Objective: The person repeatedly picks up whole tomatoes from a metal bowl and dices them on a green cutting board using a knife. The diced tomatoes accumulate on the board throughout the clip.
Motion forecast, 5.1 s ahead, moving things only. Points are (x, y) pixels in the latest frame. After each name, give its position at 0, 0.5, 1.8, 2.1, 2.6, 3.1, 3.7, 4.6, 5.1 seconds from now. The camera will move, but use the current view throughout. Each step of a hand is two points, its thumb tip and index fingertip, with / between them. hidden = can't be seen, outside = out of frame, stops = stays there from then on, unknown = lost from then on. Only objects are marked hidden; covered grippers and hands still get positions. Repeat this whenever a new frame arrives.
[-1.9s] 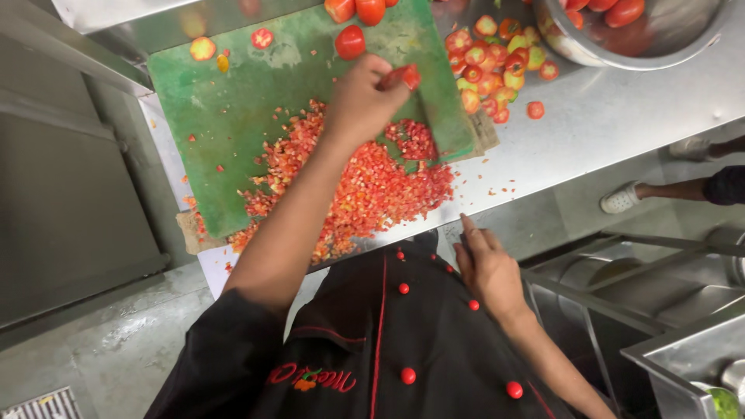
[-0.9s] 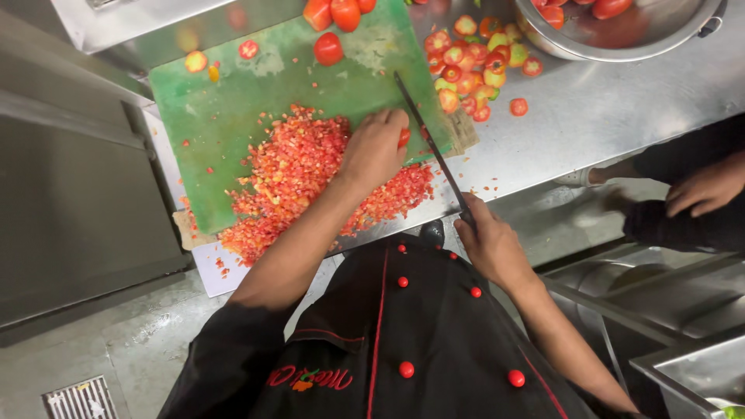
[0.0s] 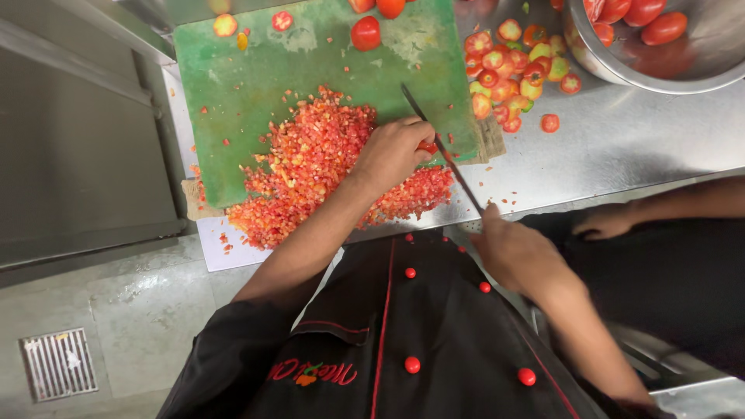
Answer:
long dark-bladed knife: (458, 173) (437, 154) (468, 180) (453, 165) (460, 173) (459, 173) (467, 136) (442, 167) (446, 149)
red tomato piece: (425, 145) (428, 144) (440, 142) (439, 144) (433, 147) (432, 144) (433, 142) (418, 142) (417, 143)
left hand: (430, 158)/(424, 143) (431, 161)/(429, 142) (440, 162)/(434, 149) (434, 161)/(432, 150) (429, 150)/(429, 148) (424, 147)/(428, 146) (420, 130)/(435, 121) (401, 151)/(414, 149) (406, 149)/(415, 142)
right hand: (477, 237)/(494, 224) (449, 216)/(468, 199) (494, 247)/(509, 225) (471, 226)/(487, 203) (482, 235)/(497, 217) (478, 234)/(492, 213) (475, 197)/(494, 180) (466, 225)/(480, 210) (467, 207)/(483, 192)

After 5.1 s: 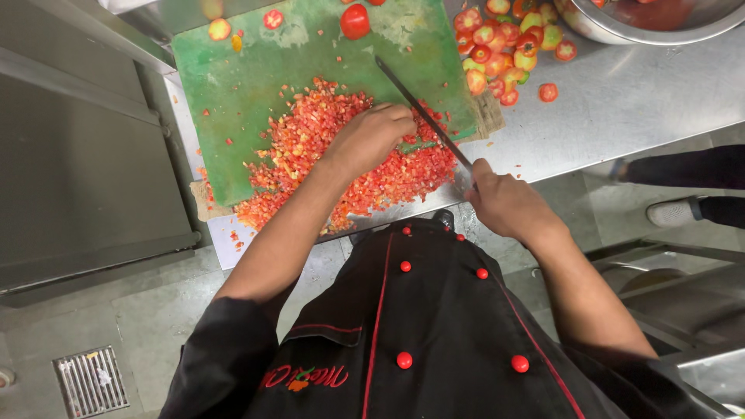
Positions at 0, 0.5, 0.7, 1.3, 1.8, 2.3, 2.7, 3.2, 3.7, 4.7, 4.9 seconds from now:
long dark-bladed knife: (442, 136) (430, 137) (455, 164) (508, 160) (468, 157) (470, 161) (453, 156) (451, 152) (468, 153) (461, 162) (468, 166)
red plum tomato: (355, 21) (355, 21) (355, 21) (366, 9) (410, 42) (412, 111) (407, 116) (397, 117) (396, 120) (404, 122) (405, 122)
left hand: (401, 139)/(409, 131) (413, 144)/(415, 132) (411, 141)/(417, 132) (374, 38)/outside (409, 75)/(397, 27) (418, 134)/(415, 107) (419, 136)/(414, 108) (420, 134)/(412, 106) (423, 131)/(411, 108) (416, 129)/(420, 107) (417, 127)/(415, 109)
right hand: (468, 194)/(484, 177) (450, 185)/(467, 176) (486, 226)/(497, 198) (507, 212)/(521, 187) (483, 226)/(493, 199) (488, 215)/(505, 208) (473, 211)/(490, 205) (475, 209)/(493, 200) (499, 226)/(519, 214) (477, 221)/(497, 214) (488, 232)/(510, 225)

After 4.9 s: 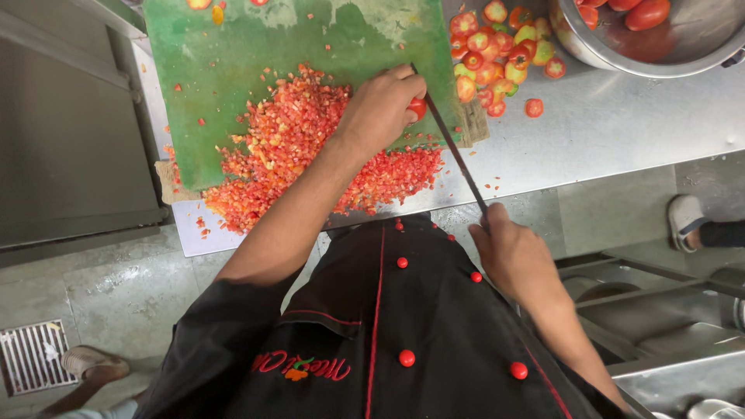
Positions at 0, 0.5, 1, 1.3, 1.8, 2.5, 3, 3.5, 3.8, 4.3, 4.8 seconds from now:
long dark-bladed knife: (460, 163) (461, 162) (457, 160) (462, 162) (463, 168) (450, 143) (446, 147) (435, 136) (456, 149) (467, 151) (460, 158)
left hand: (414, 117)/(415, 99) (412, 117)/(411, 96) (417, 116)/(410, 95) (416, 118)/(408, 96) (420, 121)/(413, 102) (420, 122)/(421, 92) (414, 122)/(411, 96) (416, 122)/(408, 95) (417, 122)/(402, 97) (434, 109)/(428, 53) (424, 132)/(424, 106)
right hand: (473, 229)/(493, 224) (476, 240)/(496, 235) (467, 227)/(484, 222) (478, 238)/(498, 233) (478, 239)/(497, 236) (460, 212)/(478, 207) (463, 209)/(481, 199) (449, 194)/(467, 188) (479, 220)/(497, 211) (477, 219)/(494, 213) (472, 220)/(490, 213)

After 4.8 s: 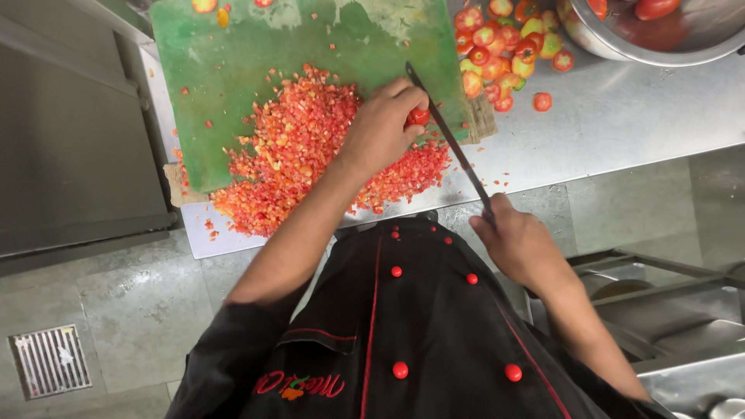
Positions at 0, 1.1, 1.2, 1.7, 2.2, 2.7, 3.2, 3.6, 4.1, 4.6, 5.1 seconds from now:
long dark-bladed knife: (461, 157) (468, 168) (451, 160) (455, 156) (442, 155) (464, 169) (447, 152) (447, 153) (429, 139) (423, 129) (440, 147)
red plum tomato: (416, 116) (418, 115) (418, 117) (419, 118) (415, 124) (414, 120) (413, 127) (420, 126) (418, 129) stops
cut tomato half: hidden hidden hidden hidden (438, 105) (462, 110) stops
left hand: (424, 132)/(422, 107) (426, 134)/(413, 109) (428, 133)/(415, 109) (429, 133)/(417, 109) (418, 130)/(423, 104) (419, 137)/(414, 115) (418, 140)/(411, 125) (420, 142)/(413, 126) (417, 143)/(413, 130) (410, 137)/(415, 131) (406, 134)/(415, 133)
right hand: (475, 220)/(494, 212) (482, 239)/(505, 236) (464, 224)/(484, 219) (470, 225)/(490, 222) (441, 195)/(452, 199) (481, 227)/(506, 218) (464, 216)/(489, 198) (464, 216)/(485, 199) (445, 206)/(468, 181) (440, 191)/(462, 183) (460, 215)/(480, 205)

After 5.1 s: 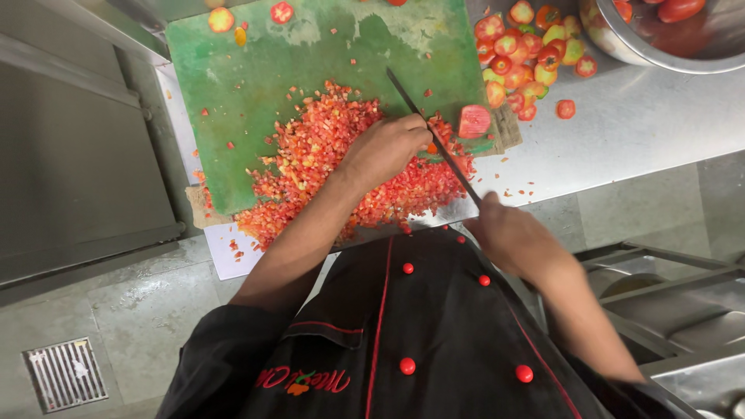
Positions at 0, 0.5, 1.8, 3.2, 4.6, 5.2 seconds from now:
long dark-bladed knife: (448, 157) (429, 149) (430, 151) (546, 150) (514, 162) (487, 165)
red plum tomato: (428, 145) (425, 137) (422, 131) hidden hidden hidden
cut tomato half: (474, 121) (474, 121) (474, 121) (474, 121) (367, 92) (437, 117)
left hand: (415, 146)/(423, 144) (418, 149)/(430, 141) (413, 142)/(416, 139) (529, 326)/(553, 324) (373, 110)/(360, 81) (446, 139)/(443, 110)
right hand: (470, 224)/(488, 214) (441, 204)/(463, 196) (441, 209)/(465, 190) (534, 212)/(557, 202) (504, 222)/(521, 187) (492, 223)/(504, 190)

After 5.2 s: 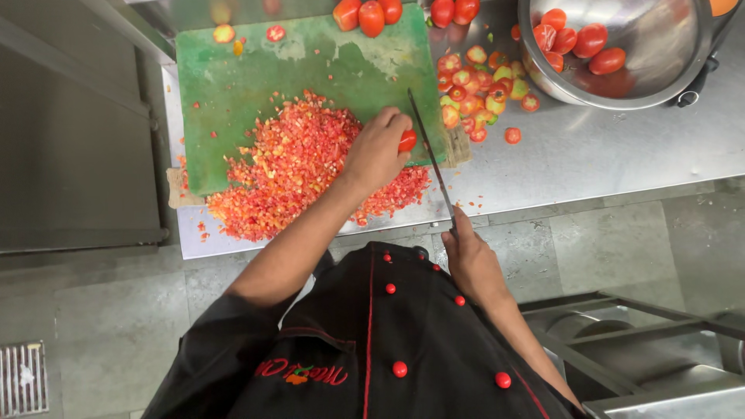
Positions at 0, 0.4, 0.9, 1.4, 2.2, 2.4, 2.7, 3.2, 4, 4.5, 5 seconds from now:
long dark-bladed knife: (442, 184) (446, 187) (454, 195) (432, 175) (460, 203) (419, 173) (460, 208) (461, 187) (456, 189) (435, 182) (420, 167)
cut tomato half: (404, 141) (411, 146) (421, 147) (422, 150) (416, 156) (411, 160) (415, 164) (435, 153) (422, 163) (421, 171) (415, 171)
left hand: (407, 157)/(405, 130) (406, 157)/(405, 144) (409, 156)/(405, 145) (412, 160)/(407, 147) (416, 166)/(415, 145) (414, 172)/(414, 152) (411, 175)/(413, 155) (422, 161)/(427, 150) (421, 160)/(415, 157) (420, 166)/(416, 162) (420, 169)/(419, 163)
right hand: (444, 237)/(457, 208) (458, 247)/(479, 240) (451, 235)/(474, 235) (434, 221)/(456, 225) (454, 238)/(475, 242) (424, 222)/(441, 220) (465, 245)/(485, 246) (459, 225)/(479, 225) (460, 232)/(483, 222) (439, 230)/(460, 226) (419, 220)/(440, 215)

